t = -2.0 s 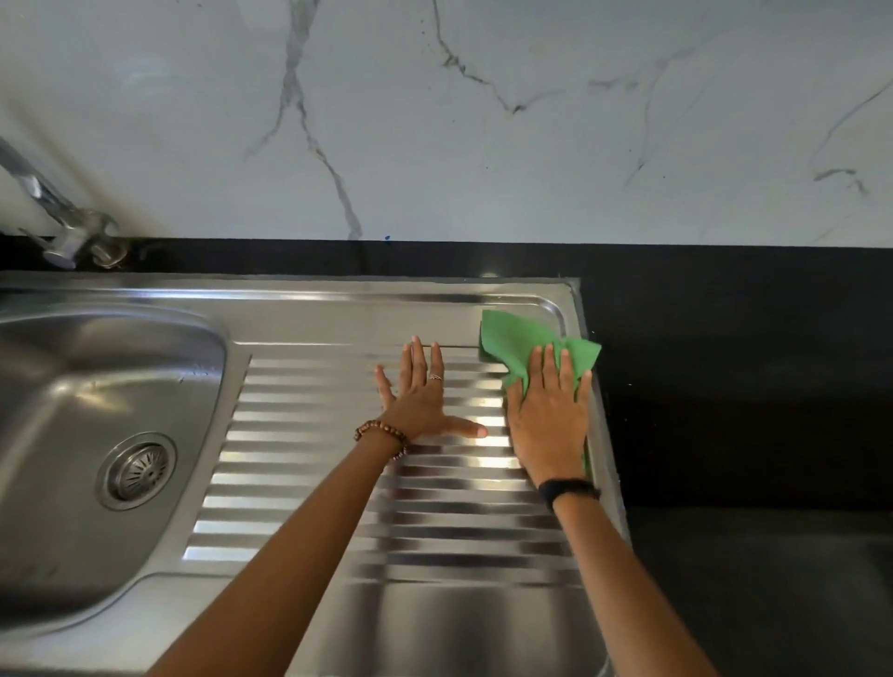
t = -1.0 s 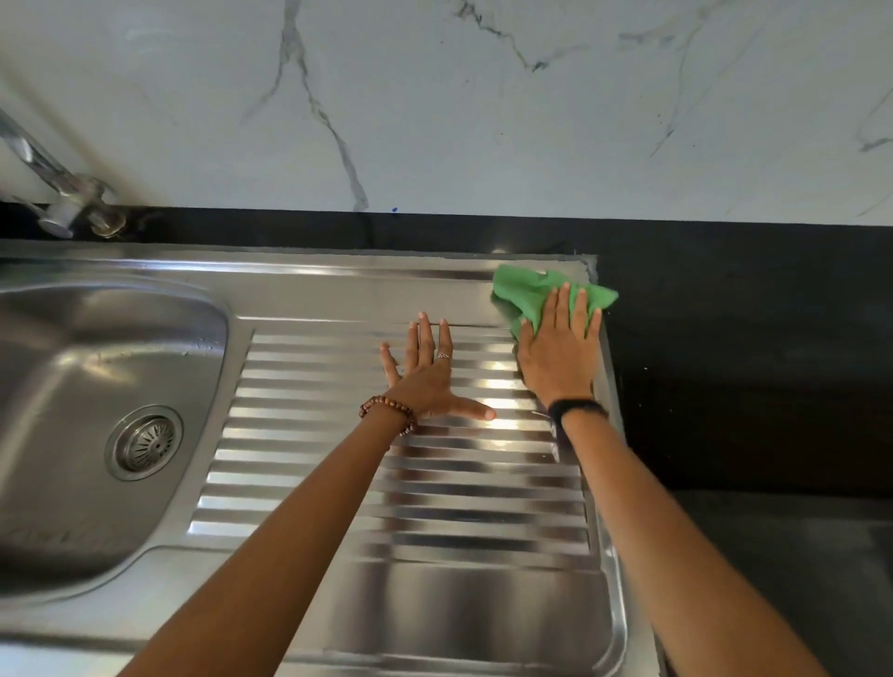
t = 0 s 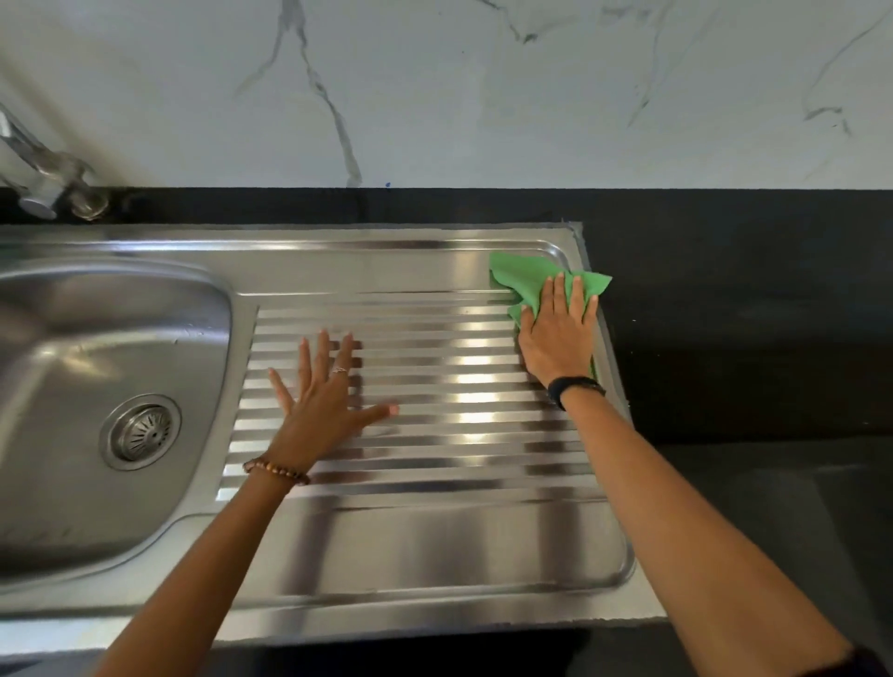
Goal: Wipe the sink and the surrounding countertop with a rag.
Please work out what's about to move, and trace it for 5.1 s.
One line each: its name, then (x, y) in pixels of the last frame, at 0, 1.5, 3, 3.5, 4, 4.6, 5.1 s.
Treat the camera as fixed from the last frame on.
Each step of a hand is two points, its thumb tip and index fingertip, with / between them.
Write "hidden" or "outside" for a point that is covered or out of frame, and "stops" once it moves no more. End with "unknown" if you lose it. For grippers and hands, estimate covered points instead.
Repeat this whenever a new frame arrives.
green cleaning rag: (547, 290) (549, 336) (305, 360) (366, 383) (552, 391) (244, 410) (530, 405)
left hand: (398, 410)/(344, 327) (325, 476)/(265, 380) (296, 497)/(227, 422) (363, 504)/(305, 415) (363, 503)/(314, 419) (294, 518)/(213, 448) (432, 570)/(378, 463)
right hand: (529, 306)/(554, 279) (537, 343)/(554, 318) (292, 378)/(303, 343) (350, 404)/(357, 358) (525, 401)/(548, 368) (215, 429)/(222, 387) (512, 421)/(517, 379)

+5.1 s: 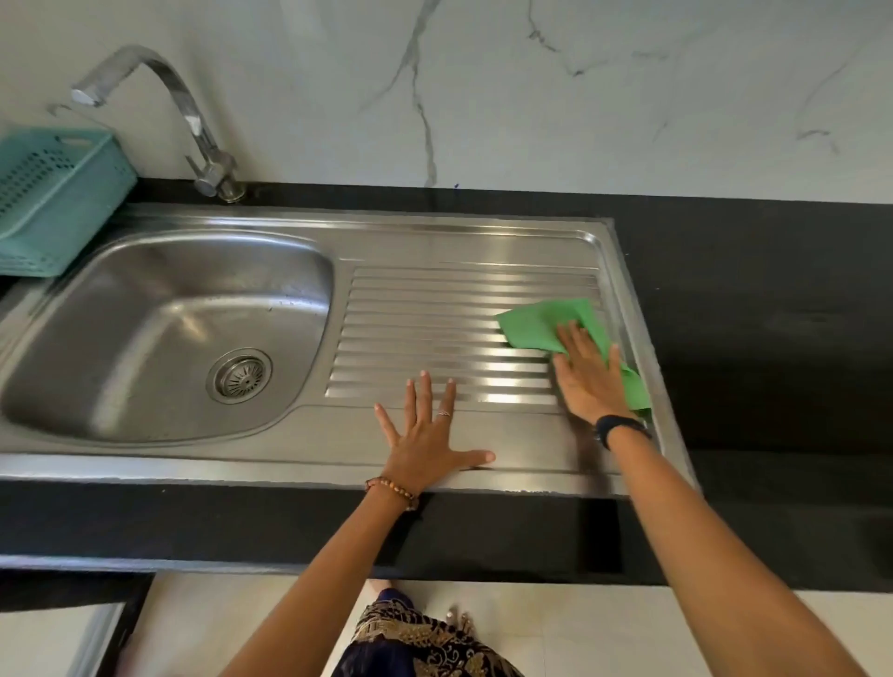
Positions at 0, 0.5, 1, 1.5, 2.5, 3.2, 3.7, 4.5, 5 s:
green cleaning rag: (572, 342) (460, 347) (357, 372) (603, 369) (383, 399) (613, 438) (606, 421) (440, 442) (429, 438)
left hand: (494, 453)/(450, 375) (388, 451)/(318, 387) (391, 451)/(326, 395) (497, 466)/(482, 411) (366, 456)/(357, 414) (502, 476)/(497, 429) (446, 468)/(440, 423) (318, 457)/(271, 414) (280, 459)/(254, 424)
right hand: (558, 352)/(561, 323) (448, 358)/(453, 332) (348, 388)/(337, 361) (592, 382)/(591, 353) (379, 419)/(375, 383) (627, 477)/(631, 434) (619, 457)/(619, 416) (457, 466)/(450, 420) (432, 476)/(409, 432)

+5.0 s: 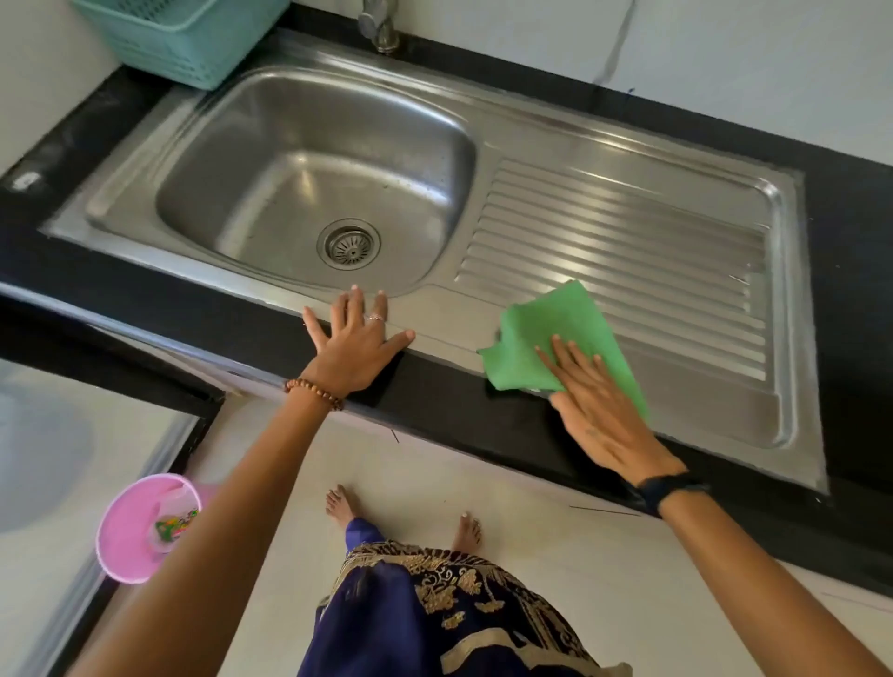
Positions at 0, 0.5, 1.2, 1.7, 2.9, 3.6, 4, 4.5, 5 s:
green cleaning rag: (561, 349) (388, 286) (387, 300) (185, 257) (152, 220) (240, 111) (281, 61) (416, 108) (457, 177)
left hand: (406, 328)/(383, 289) (270, 267)/(269, 233) (178, 256)/(188, 234) (132, 207)/(145, 179) (169, 66)/(181, 38) (191, 12)/outside (200, 31)/(214, 7) (244, 111)/(250, 50) (171, 236)/(234, 160)
right hand: (554, 385)/(540, 338) (387, 323)/(370, 283) (361, 329)/(360, 284) (176, 260)/(180, 232) (140, 214)/(141, 199) (247, 92)/(238, 79) (289, 67)/(296, 58) (426, 122)/(433, 92) (457, 197)/(473, 181)

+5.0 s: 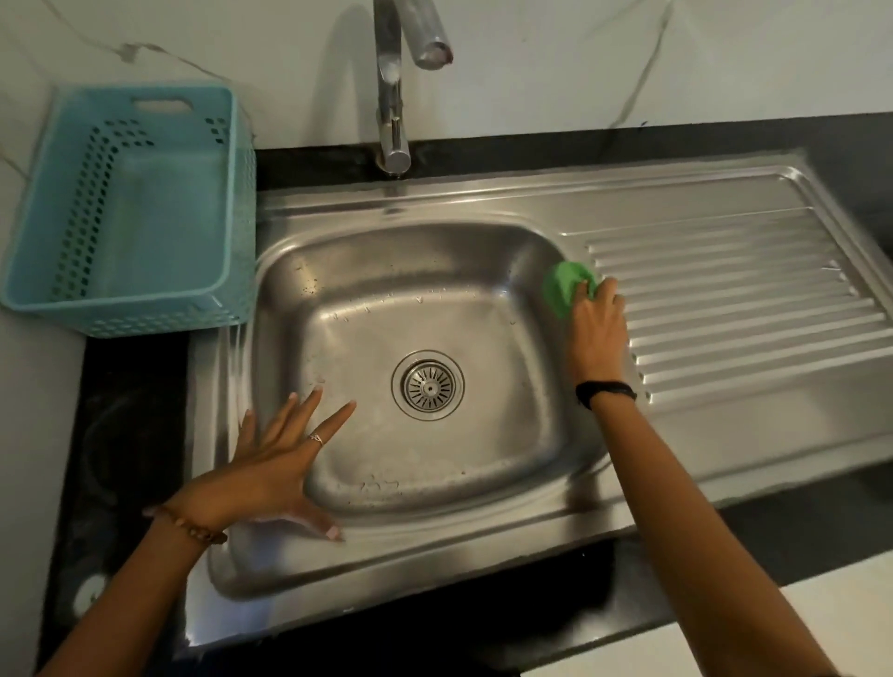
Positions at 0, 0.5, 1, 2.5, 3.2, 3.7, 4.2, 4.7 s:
green cleaning rag: (573, 289) (550, 464) (314, 547) (452, 399) (461, 406) (414, 377) (132, 151) (174, 236)
left hand: (341, 540)/(341, 396) (331, 548)/(310, 407) (250, 432)/(268, 407) (365, 403)/(353, 344) (391, 366)/(378, 339) (394, 396)/(386, 317) (83, 210)/(9, 58) (153, 255)/(164, 230)
right hand: (596, 314)/(590, 286) (577, 462)/(565, 443) (285, 505)/(290, 517) (520, 366)/(493, 330) (478, 380)/(448, 340) (448, 359)/(418, 295) (179, 123)/(129, 56) (178, 198)/(181, 192)

